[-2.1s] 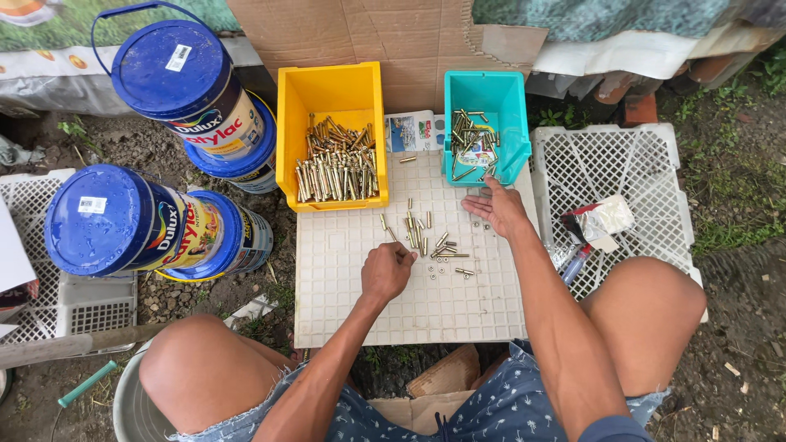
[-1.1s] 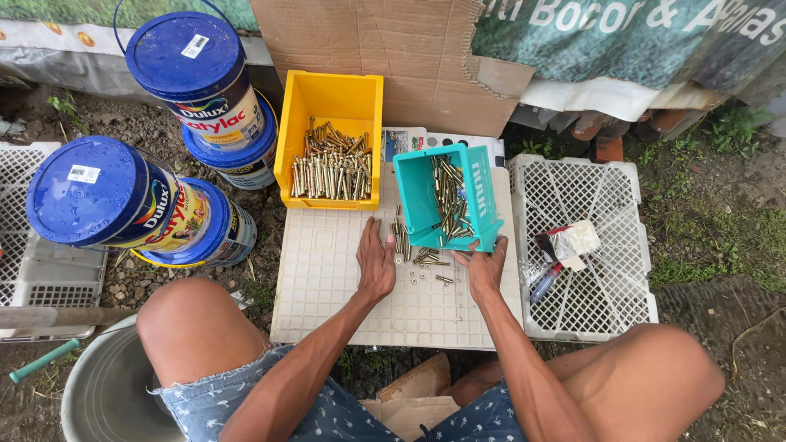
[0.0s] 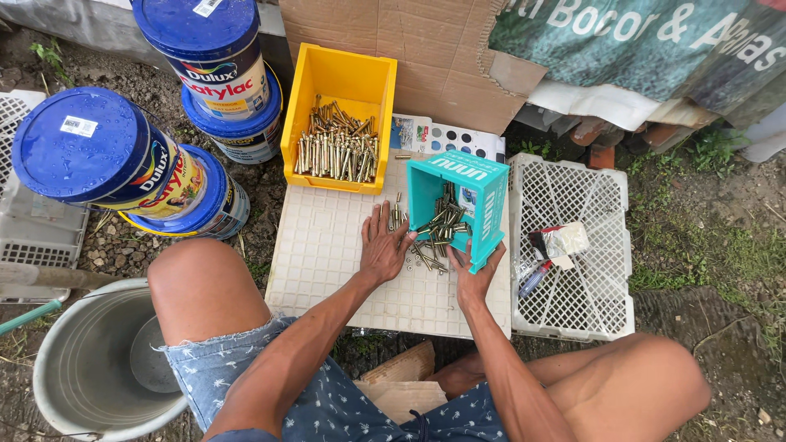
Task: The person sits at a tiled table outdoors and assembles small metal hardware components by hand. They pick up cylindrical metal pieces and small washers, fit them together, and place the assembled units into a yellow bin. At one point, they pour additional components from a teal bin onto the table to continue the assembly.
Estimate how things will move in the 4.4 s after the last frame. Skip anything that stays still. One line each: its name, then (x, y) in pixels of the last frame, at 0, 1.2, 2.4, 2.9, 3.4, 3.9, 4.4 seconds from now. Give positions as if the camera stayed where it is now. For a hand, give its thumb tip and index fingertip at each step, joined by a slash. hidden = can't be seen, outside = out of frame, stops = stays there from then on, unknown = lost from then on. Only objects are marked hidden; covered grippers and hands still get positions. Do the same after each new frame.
bunch of loose metal bolts and sleeves: (442, 226) (433, 235) (419, 243) stops
left hand: (415, 232)/(413, 220) (410, 232)/(409, 213) (419, 237)/(412, 217) (415, 235)/(409, 225) (414, 234)/(401, 213) (421, 242)/(401, 213) (422, 247)/(402, 214)
right hand: (467, 245)/(492, 233) (465, 232)/(465, 226) (473, 227)/(461, 219) (477, 222)/(468, 211) (471, 220)/(468, 209) (470, 222)/(468, 212) (478, 220)/(476, 212)

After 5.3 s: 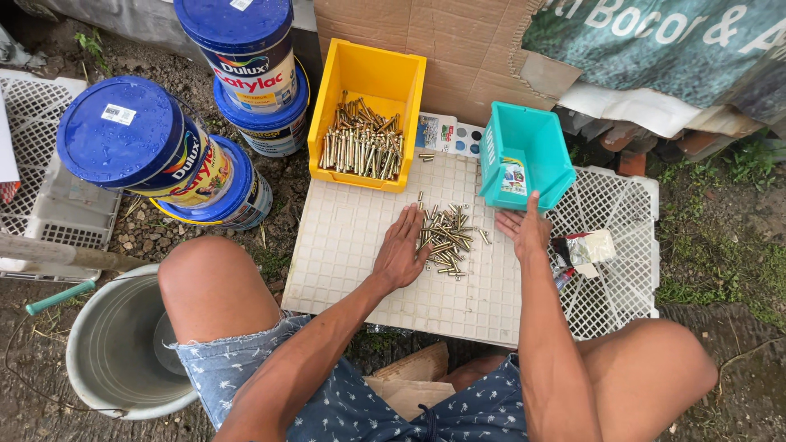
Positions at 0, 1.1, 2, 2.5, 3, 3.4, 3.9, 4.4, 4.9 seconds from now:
left hand: (431, 248)/(422, 214) (407, 253)/(408, 250) (412, 249)/(412, 234) (398, 248)/(400, 251) (397, 245)/(398, 248) (420, 247)/(417, 245) (403, 246)/(401, 246) (395, 244)/(397, 241) (399, 241)/(405, 238)
right hand: (537, 189)/(514, 210) (460, 244)/(460, 231) (444, 245)/(440, 241) (456, 237)/(454, 230) (442, 236)/(442, 229) (423, 249)/(422, 241) (448, 244)/(447, 239) (449, 223)/(442, 215) (456, 245)/(455, 240)

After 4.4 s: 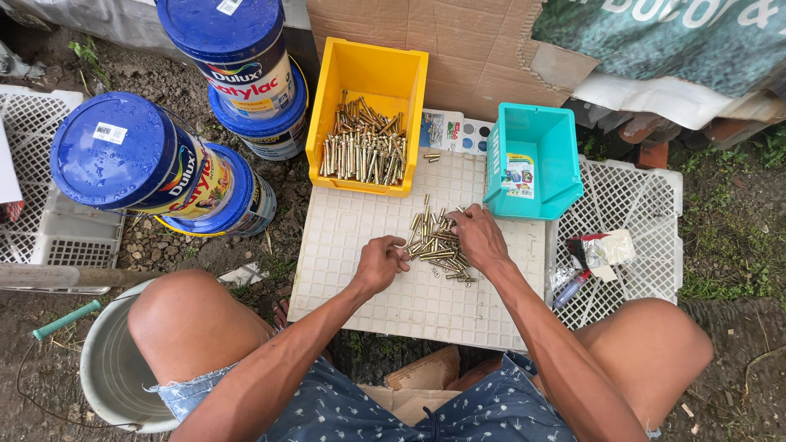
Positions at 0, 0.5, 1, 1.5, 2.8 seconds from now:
long brass-coloured bolt: (404, 247) (415, 247) (423, 239) (423, 237) (417, 243)
small metal sleeve: hidden (459, 244) (446, 240) (442, 235) (425, 243)
left hand: (400, 251)/(403, 247) (404, 249)/(411, 244) (408, 238)/(415, 235) (408, 236)/(415, 234) (411, 246)/(420, 245)
right hand: (456, 227)/(448, 219) (464, 250)/(463, 244) (461, 253)/(450, 241) (448, 235)/(449, 228) (423, 237)/(425, 247)

